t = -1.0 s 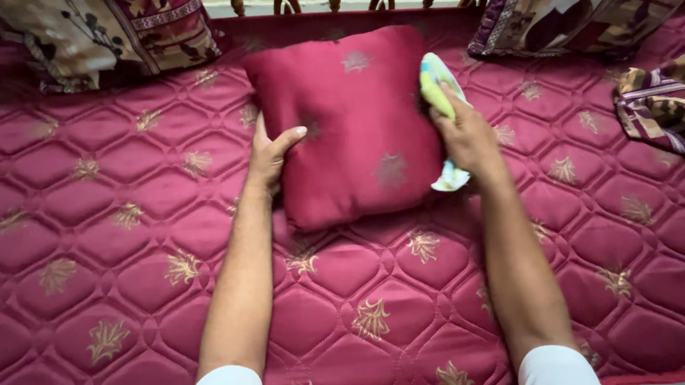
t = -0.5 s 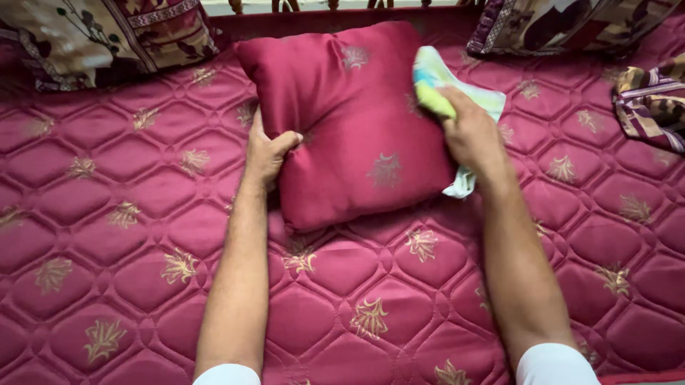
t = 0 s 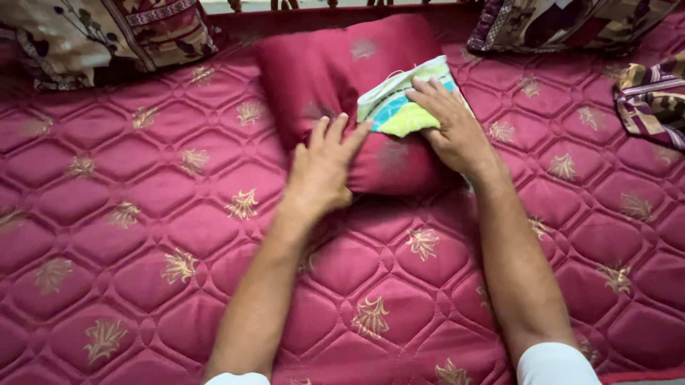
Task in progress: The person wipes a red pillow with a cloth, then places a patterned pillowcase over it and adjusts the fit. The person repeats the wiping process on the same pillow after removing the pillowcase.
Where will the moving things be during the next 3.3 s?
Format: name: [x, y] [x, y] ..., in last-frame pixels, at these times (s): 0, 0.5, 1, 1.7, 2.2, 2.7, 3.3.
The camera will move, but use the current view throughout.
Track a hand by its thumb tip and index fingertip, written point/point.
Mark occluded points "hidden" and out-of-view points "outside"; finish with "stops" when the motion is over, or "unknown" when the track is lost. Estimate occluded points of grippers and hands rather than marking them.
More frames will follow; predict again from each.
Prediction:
red pillow: [351, 102] [356, 131] [354, 139] [361, 126] [372, 125] [356, 116] [362, 126]
green and blue striped cloth: [412, 105] [450, 99] [397, 113] [436, 106] [342, 187] [441, 103] [420, 116]
left hand: [333, 190]/[358, 117] [247, 134]/[253, 100] [283, 122]/[241, 106] [311, 118]/[282, 92] [310, 127]/[301, 111] [368, 207]/[344, 114] [226, 117]/[224, 93]
right hand: [425, 132]/[399, 90] [440, 124]/[425, 87] [409, 142]/[383, 111] [450, 127]/[423, 96] [348, 212]/[314, 204] [457, 117]/[437, 88] [421, 141]/[395, 119]

